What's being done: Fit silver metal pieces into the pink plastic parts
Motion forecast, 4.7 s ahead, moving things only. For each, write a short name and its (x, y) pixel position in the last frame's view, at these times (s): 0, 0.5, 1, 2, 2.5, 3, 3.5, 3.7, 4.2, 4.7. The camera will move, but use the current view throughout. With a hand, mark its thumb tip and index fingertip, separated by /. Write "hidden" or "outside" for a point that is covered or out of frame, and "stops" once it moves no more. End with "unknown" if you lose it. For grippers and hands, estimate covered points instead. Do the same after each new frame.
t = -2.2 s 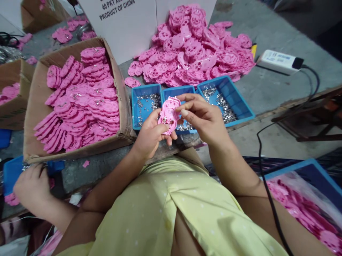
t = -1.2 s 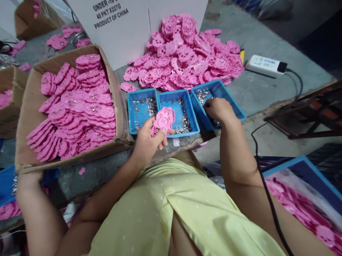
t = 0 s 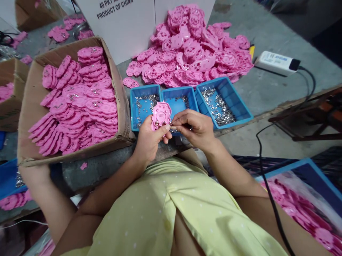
pink plastic part: (161, 116) (159, 115) (159, 118) (166, 113) (168, 112) (167, 113) (165, 114) (165, 114) (160, 116) (161, 117)
large blue tray of metal pieces: (224, 104) (224, 104) (224, 104) (224, 104) (224, 104) (224, 104) (224, 104) (216, 104) (221, 103) (223, 104)
small silver metal piece: (172, 128) (173, 121) (167, 127) (168, 123) (169, 122) (169, 122) hidden hidden hidden hidden
left hand: (174, 126)/(164, 122) (173, 124)/(160, 120) (171, 125)/(160, 121) (165, 121)/(164, 103) (165, 121)/(165, 103) (171, 124)/(169, 105) (172, 124)/(167, 114) (171, 125)/(167, 115) (161, 122)/(164, 116) (161, 120)/(164, 116)
right hand: (170, 128)/(175, 130) (176, 122)/(176, 123) (171, 127)/(166, 130) (168, 120)/(172, 124) (168, 119)/(173, 123) (171, 118)/(173, 121) (209, 96)/(210, 98) (222, 91)/(222, 90) (211, 108)/(209, 109) (216, 105)/(212, 105)

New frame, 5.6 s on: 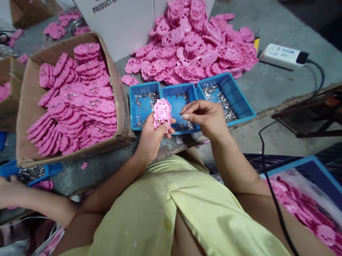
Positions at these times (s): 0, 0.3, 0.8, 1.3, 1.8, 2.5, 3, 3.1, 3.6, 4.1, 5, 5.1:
pink plastic part: (162, 114) (160, 114) (159, 115) (162, 111) (161, 114) (158, 114) (153, 118) (151, 118) (20, 109) (32, 121) hidden hidden
small silver metal piece: (180, 116) (170, 121) (168, 122) (171, 117) (169, 119) (167, 117) (161, 120) (158, 122) hidden hidden hidden hidden
left hand: (173, 124)/(167, 117) (174, 125)/(163, 118) (173, 124)/(161, 118) (169, 119)/(164, 102) (174, 124)/(161, 99) (170, 124)/(160, 101) (171, 125)/(157, 106) (167, 125)/(155, 109) (37, 120)/(12, 106) (26, 127)/(14, 114) (94, 78)/(100, 64) (137, 77)/(144, 65)
right hand: (180, 115)/(188, 115) (170, 119)/(174, 122) (165, 125)/(173, 126) (171, 115)/(175, 122) (168, 115)/(174, 124) (168, 119)/(173, 122) (172, 123)/(175, 125) (177, 126)/(180, 128) (162, 151)/(166, 155) (163, 154)/(167, 157) (158, 148)/(162, 152) (157, 143)/(163, 147)

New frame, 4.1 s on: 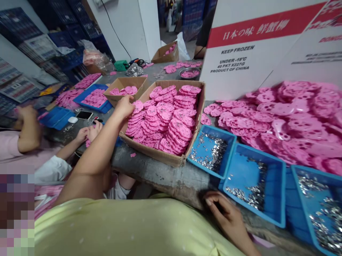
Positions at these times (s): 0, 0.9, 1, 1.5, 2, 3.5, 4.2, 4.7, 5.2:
pink plastic part: hidden hidden hidden hidden hidden (224, 118) (225, 121) (235, 127) (243, 129)
small blue tray of metal pieces: (212, 151) (212, 151) (212, 151) (212, 151) (212, 151) (223, 153) (228, 157) stops
small silver metal piece: hidden hidden hidden hidden hidden hidden hidden (246, 147) (253, 149)
left hand: (133, 109)/(133, 100) (210, 112)/(215, 104) (245, 128)/(255, 121) (243, 147)/(252, 146) (252, 120)/(249, 134) (230, 119)/(234, 112) (228, 122)/(233, 119) (244, 143)/(245, 134) (254, 149)/(251, 139)
right hand: (208, 200)/(208, 206) (206, 189)/(208, 197) (216, 186)/(216, 193) (285, 142)/(301, 146) (277, 130)/(270, 130) (229, 165)/(222, 164) (226, 161)/(222, 158) (249, 145)/(249, 149) (269, 147)/(264, 150)

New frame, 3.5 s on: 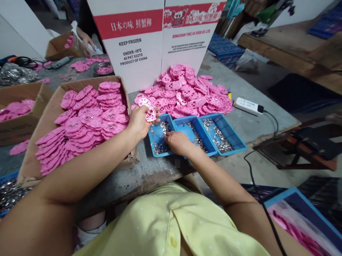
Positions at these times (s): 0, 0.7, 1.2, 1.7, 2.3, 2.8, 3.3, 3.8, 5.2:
pink plastic part: (147, 109) (149, 111) (156, 113) (161, 113) (160, 110) (162, 112) (168, 109) stops
small silver metal piece: hidden hidden (169, 125) (171, 125) (168, 119) (169, 121) (176, 116) (174, 116) (171, 115)
left hand: (151, 108)/(151, 102) (151, 111)/(153, 108) (166, 122)/(163, 116) (172, 124)/(168, 118) (175, 122)/(165, 113) (173, 123)/(166, 114) (178, 118)/(173, 102) (182, 123)/(170, 103) (180, 124)/(171, 102)
right hand: (169, 141)/(166, 142) (166, 140)/(164, 138) (169, 123)/(171, 125) (176, 119)/(177, 122) (168, 118)/(171, 120) (166, 121)/(173, 123) (179, 112)/(181, 120) (175, 112)/(176, 121) (171, 113)/(176, 118)

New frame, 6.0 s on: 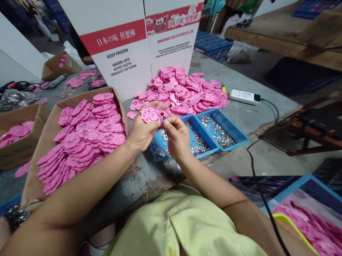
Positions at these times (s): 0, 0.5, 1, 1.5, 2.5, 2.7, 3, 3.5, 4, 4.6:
pink plastic part: (155, 115) (155, 118) (155, 122) (156, 125) (153, 114) (152, 113) (151, 113) (151, 114) (154, 115) (156, 117)
medium blue tray of metal pieces: (197, 137) (189, 136) (193, 135) (191, 139) stops
small silver metal piece: hidden hidden hidden (183, 126) (163, 120) (163, 119) (162, 119) (162, 118) (163, 120) (163, 125)
left hand: (166, 122)/(157, 99) (161, 123)/(158, 109) (158, 123)/(157, 117) (164, 126)/(162, 122) (169, 124)/(156, 114) (166, 123)/(153, 113) (163, 123)/(153, 112) (166, 122)/(153, 112) (166, 125)/(156, 112) (166, 128)/(157, 113)
right hand: (164, 119)/(165, 125) (183, 114)/(184, 113) (187, 141)/(182, 143) (181, 127)/(184, 127) (168, 125)/(163, 122) (168, 127)/(163, 122) (166, 129)/(160, 121) (167, 128)/(161, 122) (166, 122)/(164, 120) (161, 125)/(166, 127)

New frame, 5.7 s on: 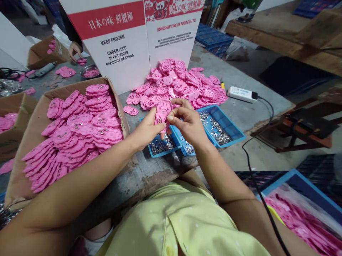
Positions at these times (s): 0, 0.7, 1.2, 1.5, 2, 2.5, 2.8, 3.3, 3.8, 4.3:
pink plastic part: (163, 114) (164, 118) (164, 118) (164, 118) (164, 118) (164, 117) (163, 117) (159, 115) (156, 115) (151, 112)
large blue tray of metal pieces: (220, 126) (220, 126) (220, 126) (220, 126) (220, 126) (220, 126) (220, 126) (220, 125) (210, 128) (209, 129)
left hand: (170, 128)/(172, 107) (169, 129)/(170, 116) (169, 129)/(173, 114) (168, 129)/(172, 114) (169, 129)/(171, 112) (171, 126)/(171, 111) (169, 127)/(169, 115) (164, 125)/(162, 115) (162, 123)/(160, 112) (159, 118)/(155, 108)
right hand: (165, 115)/(168, 121) (162, 118)/(171, 124) (161, 118)/(172, 125) (161, 118)/(172, 125) (163, 118)/(169, 122) (174, 111)/(171, 116) (186, 109)/(181, 115) (206, 126)/(204, 127) (198, 127)/(194, 127) (194, 121)/(192, 120)

